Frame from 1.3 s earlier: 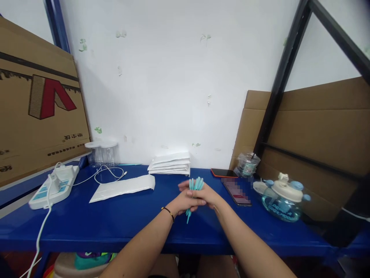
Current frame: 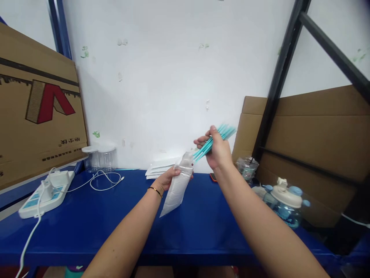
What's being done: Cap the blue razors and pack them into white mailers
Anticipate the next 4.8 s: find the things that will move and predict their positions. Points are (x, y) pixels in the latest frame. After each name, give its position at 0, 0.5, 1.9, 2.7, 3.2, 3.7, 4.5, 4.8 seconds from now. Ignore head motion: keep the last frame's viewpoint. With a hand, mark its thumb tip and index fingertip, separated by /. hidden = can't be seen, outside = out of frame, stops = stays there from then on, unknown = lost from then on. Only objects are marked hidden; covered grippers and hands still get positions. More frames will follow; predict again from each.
bunch of light blue razors: (213, 143) (196, 156) hidden hidden hidden hidden hidden hidden
white padded mailer: (178, 185) (183, 191) (184, 187) (194, 192) (208, 173) (204, 176) stops
white padded mailer: (165, 161) (165, 161) (165, 161) (165, 161) (165, 161) (166, 159) (175, 175) (182, 176)
left hand: (181, 173)/(192, 166) (186, 178)/(195, 170) (180, 176)/(191, 173) (191, 192)/(195, 193) (188, 197)/(190, 196) (185, 184)/(187, 186) (166, 167)/(161, 165) (173, 166)/(165, 162)
right hand: (213, 127)/(208, 135) (194, 143)/(189, 151) (188, 154)/(187, 154) (212, 166)/(208, 166) (220, 167)/(219, 169) (187, 156)/(188, 161) (195, 183)/(197, 185) (198, 184)/(198, 181)

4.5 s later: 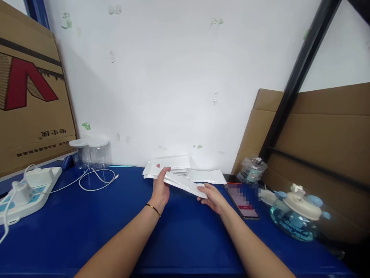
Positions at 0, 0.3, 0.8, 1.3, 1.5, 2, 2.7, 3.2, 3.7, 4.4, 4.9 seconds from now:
white padded mailer: (178, 181) (187, 185) (182, 173) (178, 168) (178, 167) (162, 164) (136, 190) stops
bunch of light blue razors: hidden (215, 201) (208, 201) (203, 204) (203, 204) (203, 204) (203, 204) (198, 200) (196, 206) stops
left hand: (166, 168)/(160, 165) (175, 168)/(165, 161) (175, 150)/(166, 139) (182, 151)/(176, 136) (175, 148)/(171, 138) (146, 147)/(145, 144) (130, 179)/(113, 173) (193, 213)/(189, 190) (186, 195)/(186, 194) (185, 188)/(184, 188) (188, 197)/(186, 197)
right hand: (198, 187)/(200, 188) (201, 188)/(201, 183) (192, 203)/(191, 189) (205, 187)/(202, 179) (218, 177)/(215, 175) (221, 187)/(215, 180) (209, 185)/(206, 183) (203, 192)/(200, 190) (200, 191)/(198, 188) (204, 189)/(203, 188) (202, 200)/(203, 199)

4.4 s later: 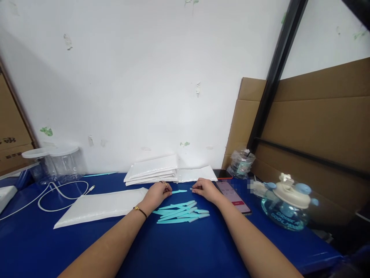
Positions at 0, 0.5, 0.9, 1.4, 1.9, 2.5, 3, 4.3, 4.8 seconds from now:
left hand: (172, 192)/(171, 192) (176, 202)/(174, 202) (172, 195)/(171, 192) (172, 199)/(169, 200) (179, 205)/(177, 205) (167, 193)/(165, 194) (179, 206)/(175, 205) (174, 204)/(169, 203) (175, 198)/(172, 198)
right hand: (193, 190)/(192, 189) (191, 203)/(192, 201) (197, 193)/(198, 193) (196, 199)/(198, 199) (195, 205)/(195, 204) (195, 191)/(194, 189) (190, 209)/(191, 204) (194, 204)/(193, 203) (191, 193)/(192, 193)

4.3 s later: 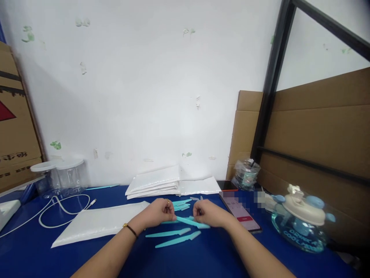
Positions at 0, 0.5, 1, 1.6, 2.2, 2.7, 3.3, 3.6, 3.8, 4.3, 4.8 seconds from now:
light blue razor: (178, 240) (178, 240) (178, 240) (178, 240) (178, 240) (179, 240) (176, 209) (176, 202) (175, 202) (176, 204) (178, 204)
left hand: (177, 219)/(172, 218) (178, 213)/(175, 212) (172, 204)/(167, 205) (168, 208)/(167, 204) (173, 218)/(170, 218) (181, 246)/(178, 235) (176, 212)/(173, 216) (177, 204)/(173, 207) (177, 204)/(173, 207) (178, 207)/(173, 209) (178, 207)/(174, 210)
right hand: (198, 219)/(197, 219) (195, 207)/(195, 207) (200, 199)/(201, 204) (201, 205)/(202, 204) (192, 218)/(194, 217) (197, 238)/(196, 230) (199, 205)/(202, 204) (203, 193)/(201, 191) (201, 194)/(199, 196) (197, 196)/(199, 200) (196, 197)/(198, 202)

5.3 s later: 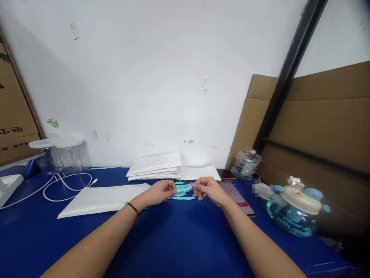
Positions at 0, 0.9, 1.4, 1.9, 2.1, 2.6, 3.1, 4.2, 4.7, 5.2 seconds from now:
light blue razor: (178, 190) (179, 209) (177, 215) stops
light blue razor: (180, 198) (180, 198) (178, 198) (177, 202) (178, 202) (178, 203) (178, 211) stops
light blue razor: hidden hidden hidden hidden hidden hidden (176, 194) (178, 201) (177, 207) (177, 207)
light blue razor: hidden hidden hidden hidden hidden hidden hidden hidden (174, 191) (178, 200)
left hand: (178, 192)/(175, 194) (180, 211)/(178, 211) (175, 198)/(173, 199) (173, 204)/(170, 203) (174, 204)/(171, 203) (173, 205)/(172, 204) (172, 198)/(173, 195) (176, 203)/(175, 204) (171, 192)/(171, 191) (174, 199)/(172, 201)
right hand: (194, 185)/(194, 189) (199, 197)/(199, 200) (205, 201)/(203, 200) (201, 203)/(199, 203) (197, 204)/(196, 204) (199, 202)/(198, 203) (201, 195)/(197, 195) (194, 201)/(193, 202) (195, 194)/(192, 194) (198, 201)/(199, 200)

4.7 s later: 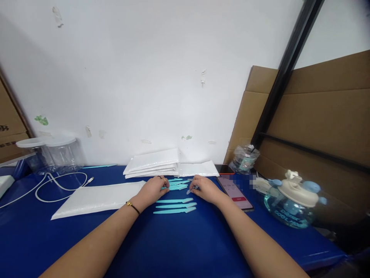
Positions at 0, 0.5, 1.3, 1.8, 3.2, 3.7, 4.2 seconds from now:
light blue razor: (172, 188) (176, 197) (177, 201) stops
left hand: (169, 189)/(169, 188) (172, 196)/(170, 198) (174, 199)/(174, 201) (169, 192)/(169, 192) stops
right hand: (193, 191)/(190, 191) (197, 197)/(197, 196) (190, 199)/(190, 198) (195, 185)/(193, 186) (200, 193)/(202, 192) (204, 197)/(203, 195) (198, 179)/(198, 180)

